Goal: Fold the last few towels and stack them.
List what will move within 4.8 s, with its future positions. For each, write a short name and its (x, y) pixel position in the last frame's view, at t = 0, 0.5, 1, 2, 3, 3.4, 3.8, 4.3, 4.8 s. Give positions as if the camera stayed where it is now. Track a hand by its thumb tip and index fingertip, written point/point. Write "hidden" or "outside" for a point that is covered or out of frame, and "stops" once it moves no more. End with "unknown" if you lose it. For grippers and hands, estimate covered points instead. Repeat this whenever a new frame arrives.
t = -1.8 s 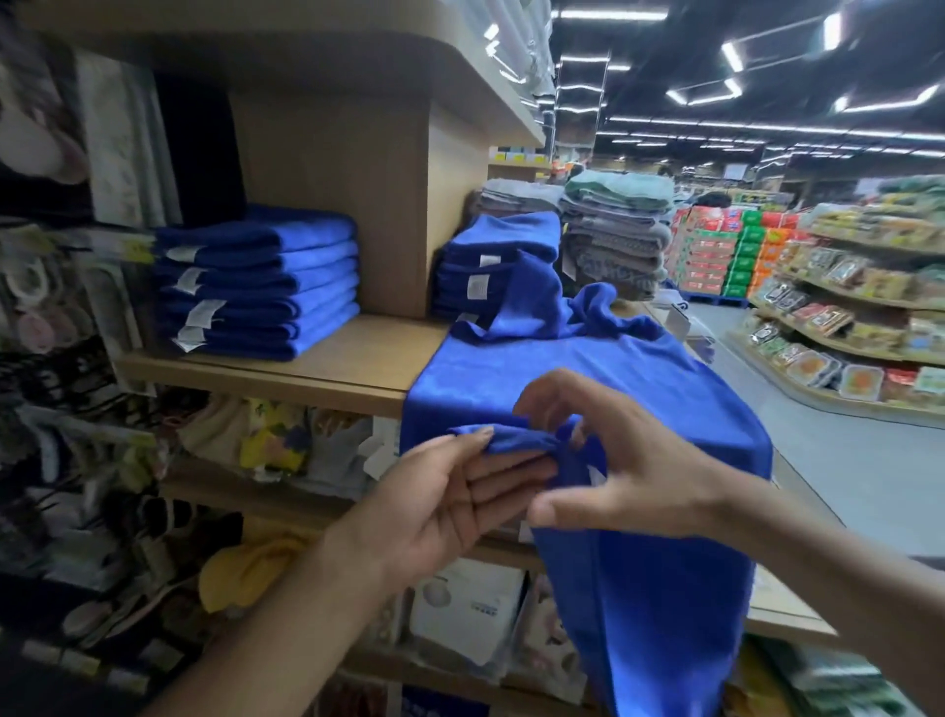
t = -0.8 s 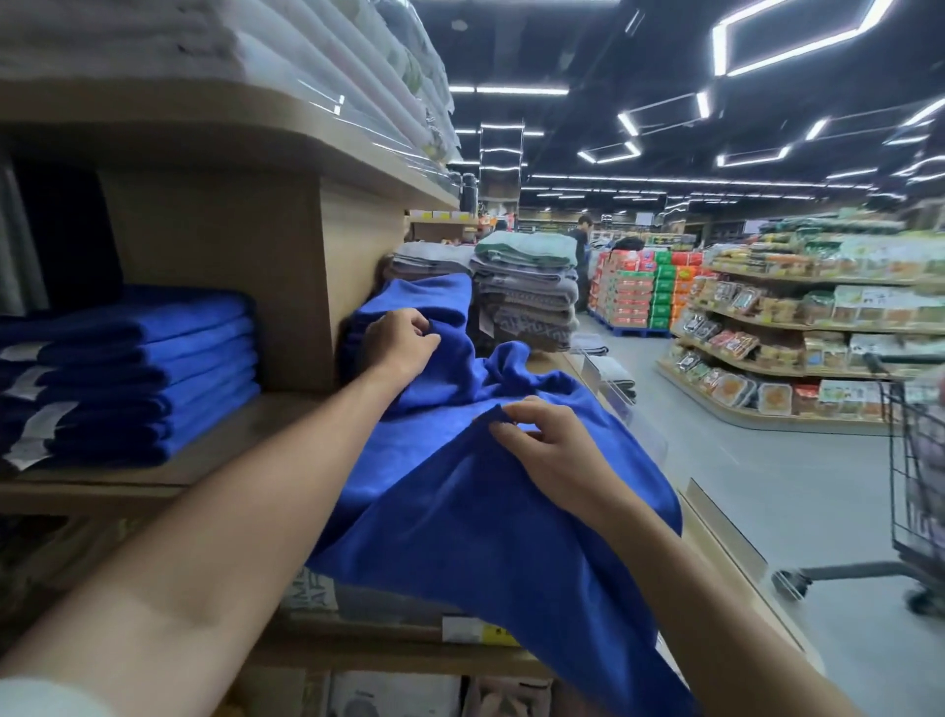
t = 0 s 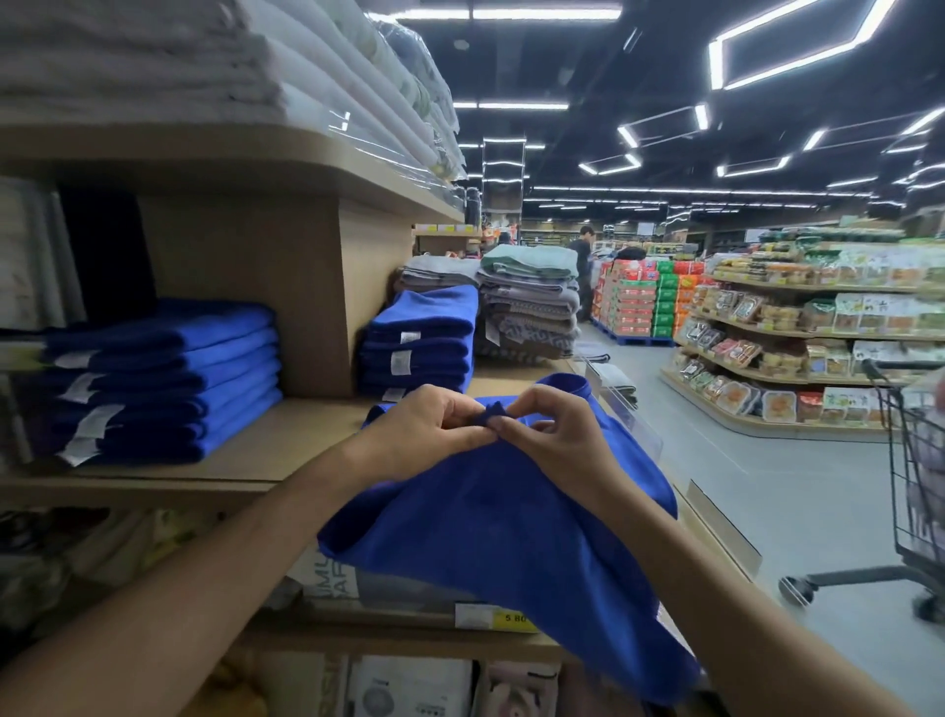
blue towel: (509, 510) (464, 412) (355, 311) (307, 315) (168, 440) (157, 427) (160, 435) (207, 418) (188, 425)
left hand: (495, 431)/(504, 437) (444, 223)/(458, 223) outside/(391, 1) outside (165, 49)/(196, 63) (193, 133)/(221, 137) (166, 109)/(194, 125) (177, 102)/(204, 115) (168, 118)/(196, 127)
right hand: (491, 419)/(504, 425) (481, 311)/(477, 286) (420, 283)/(452, 293) (560, 190)/(561, 188) (241, 506)/(262, 512) (127, 619)/(154, 583) outside/(8, 690) (287, 535)/(354, 450) (302, 550)/(313, 494)

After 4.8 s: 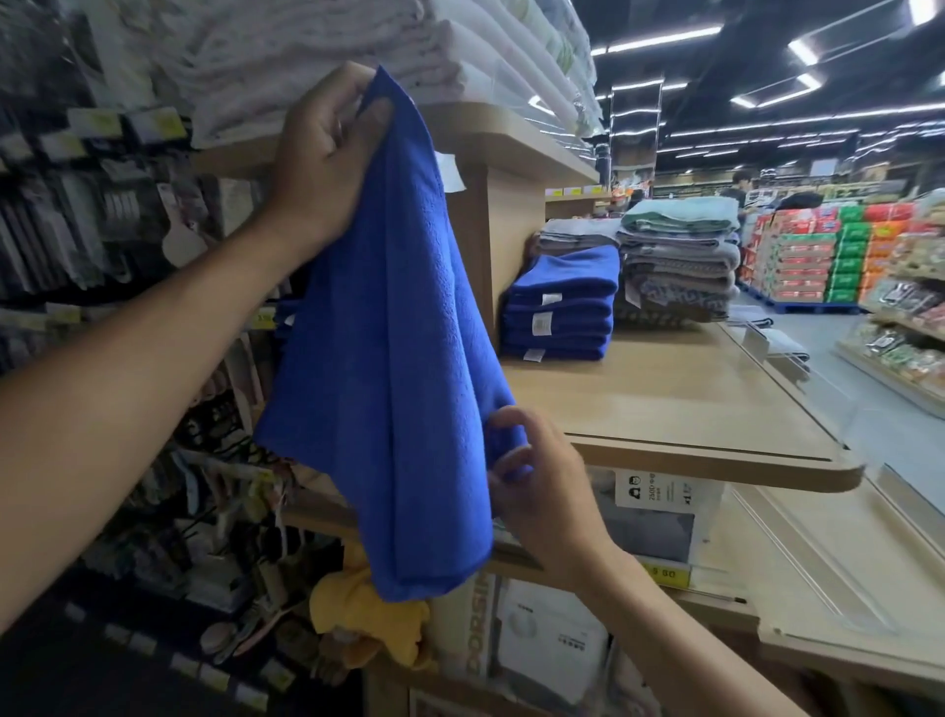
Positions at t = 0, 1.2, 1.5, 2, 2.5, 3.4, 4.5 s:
blue towel: (396, 362) (364, 417) (348, 403) (342, 411) (334, 429) (602, 464) (597, 422)
left hand: (381, 108)/(399, 113) (313, 166)/(332, 162) (332, 157)/(348, 158) (299, 167)/(316, 164) (157, 197)/(179, 201) (479, 343)/(480, 351) (466, 287)/(469, 293)
right hand: (479, 473)/(484, 429) (546, 414)/(542, 430) (466, 517)/(458, 486) (420, 500)/(422, 451) (543, 412)/(550, 371) (711, 385)/(710, 348) (695, 305)/(702, 315)

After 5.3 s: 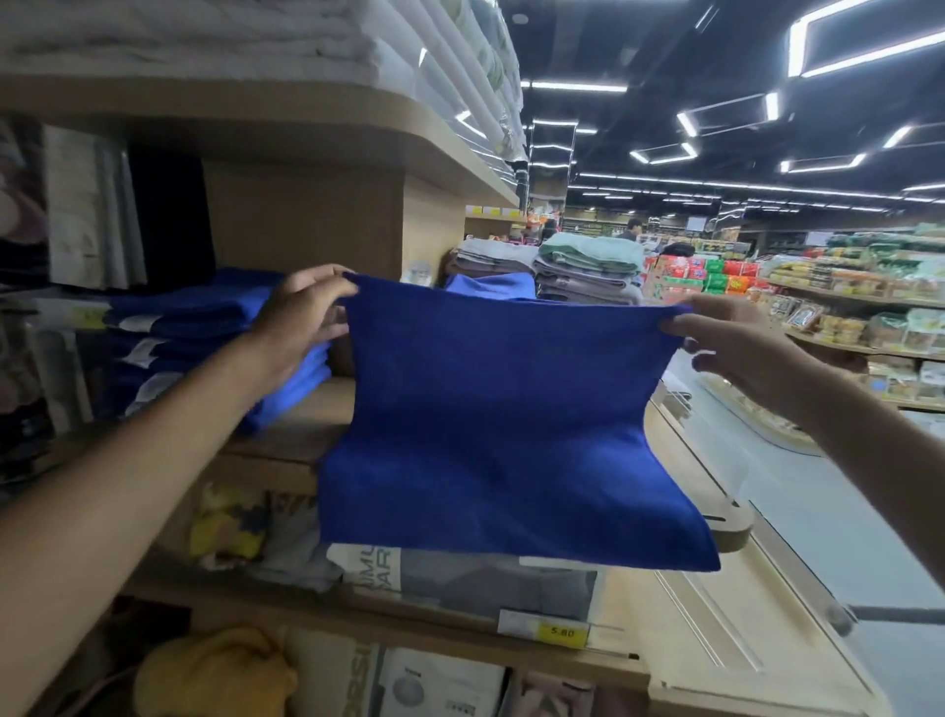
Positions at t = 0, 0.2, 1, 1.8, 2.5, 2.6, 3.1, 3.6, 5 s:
blue towel: (509, 421) (514, 481) (508, 471) (536, 443) (457, 431) (443, 430) (443, 442) (483, 445) (583, 443)
left hand: (358, 288)/(366, 285) (323, 405)/(343, 418) (462, 435)/(446, 404) (517, 434)/(503, 405) (384, 363)/(399, 381) (365, 363)/(386, 376) (398, 378)/(409, 348) (455, 411)/(448, 400) (553, 419)/(524, 399)
right hand: (663, 329)/(655, 328) (681, 490)/(676, 480) (542, 444)/(566, 423) (604, 409)/(628, 408) (430, 329)/(437, 321) (395, 353)/(403, 347) (419, 408)/(439, 409) (466, 417)/(481, 399) (580, 395)/(579, 375)

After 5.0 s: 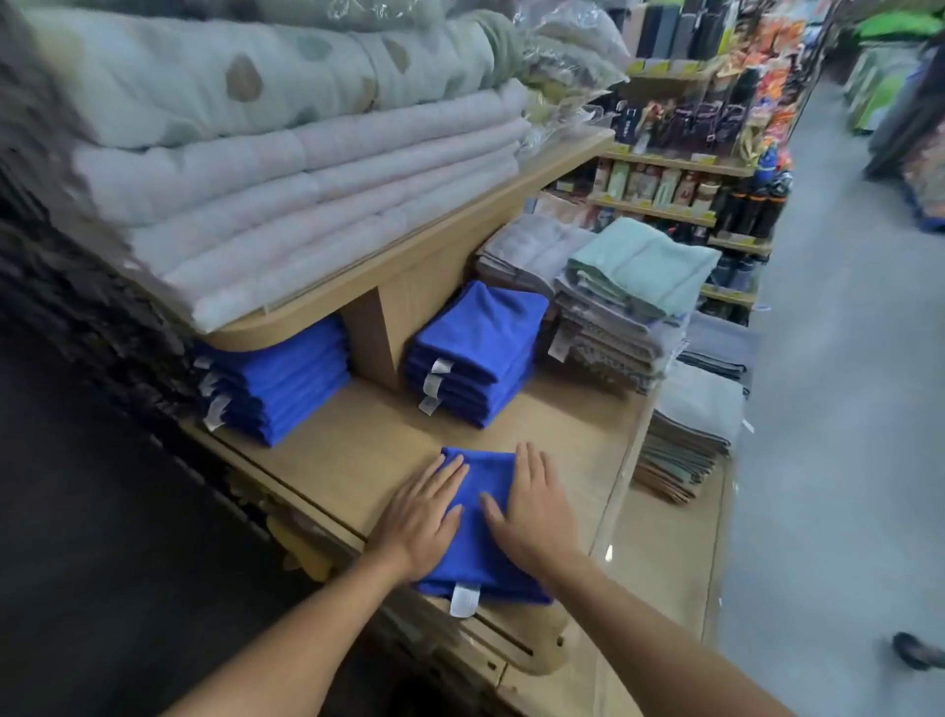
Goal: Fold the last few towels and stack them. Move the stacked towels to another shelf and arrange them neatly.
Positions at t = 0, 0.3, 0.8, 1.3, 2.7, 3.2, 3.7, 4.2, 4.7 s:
blue towel: (480, 529) (493, 521) (485, 357) (486, 314) (719, 324) outside outside outside outside
short stack of folded blue towels: (475, 355) (475, 355) (475, 355) (475, 354) (722, 365) outside outside outside outside
left hand: (458, 504)/(461, 463) (458, 507)/(445, 448) (456, 345)/(451, 338) (522, 314)/(506, 287) (772, 332)/(702, 261) outside outside outside outside
right hand: (486, 492)/(524, 449) (508, 481)/(518, 480) (518, 311)/(511, 310) (539, 348)/(523, 370) (756, 359)/(727, 350) outside outside outside outside

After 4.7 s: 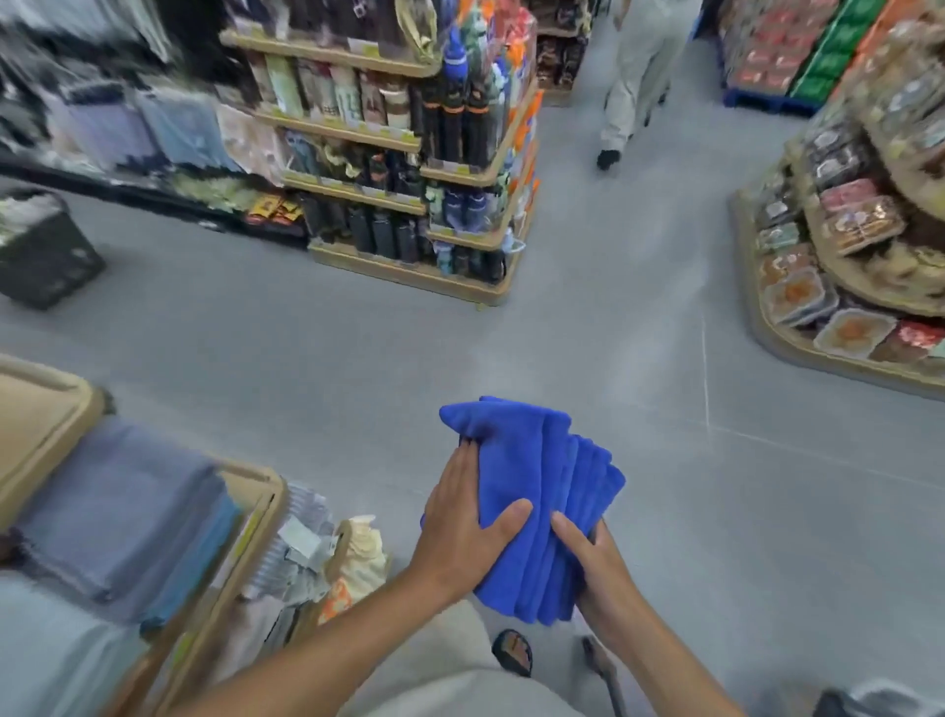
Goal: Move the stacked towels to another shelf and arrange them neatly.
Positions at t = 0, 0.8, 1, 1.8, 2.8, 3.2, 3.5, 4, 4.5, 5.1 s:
blue towel: (514, 488) (356, 193) (299, 164) outside outside outside outside outside hidden hidden
short stack of folded blue towels: (532, 506) (371, 195) (312, 163) outside outside outside outside outside hidden hidden
left hand: (535, 487)/(500, 429) (362, 178)/(330, 179) (303, 147)/(269, 158) outside outside outside outside (160, 323)/(143, 316) (410, 297)/(400, 294) (526, 402)/(518, 408)
right hand: (544, 518)/(545, 491) (380, 197)/(380, 204) (323, 166)/(320, 175) outside outside outside outside (32, 312)/(49, 302) (296, 326)/(304, 328) (442, 485)/(455, 489)

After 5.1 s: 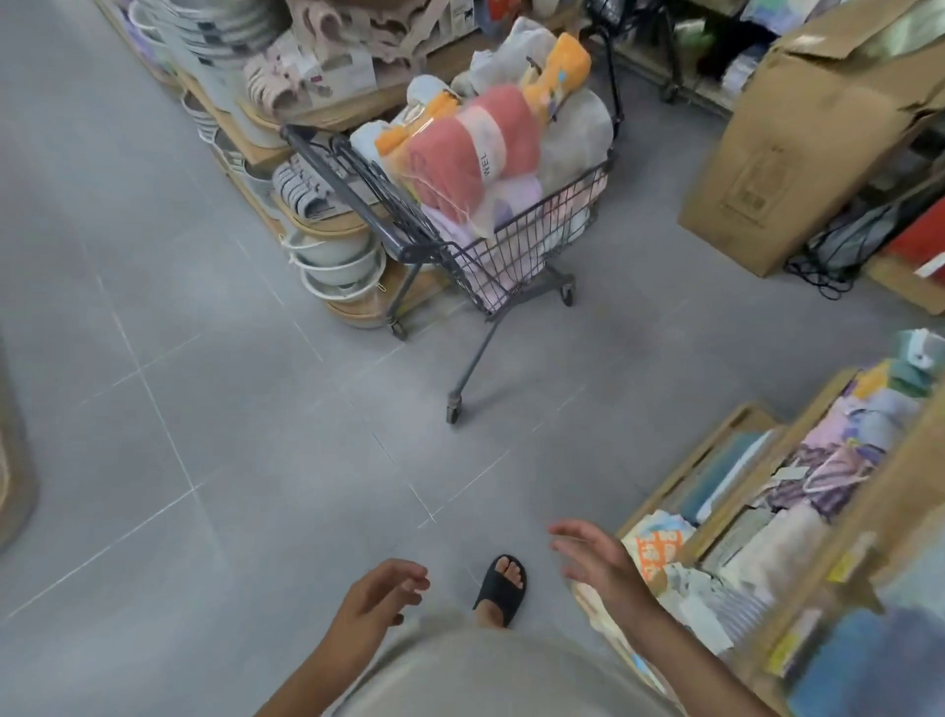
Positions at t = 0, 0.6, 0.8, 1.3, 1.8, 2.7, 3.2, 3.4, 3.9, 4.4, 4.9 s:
left hand: (408, 584)/(423, 582) (583, 275)/(586, 285) (648, 237)/(650, 245) (724, 149)/(729, 149) (927, 113)/(924, 122) outside outside outside outside outside outside
right hand: (560, 548)/(549, 536) (663, 339)/(660, 331) (718, 309)/(712, 300) (841, 184)/(841, 175) outside outside outside outside outside outside outside

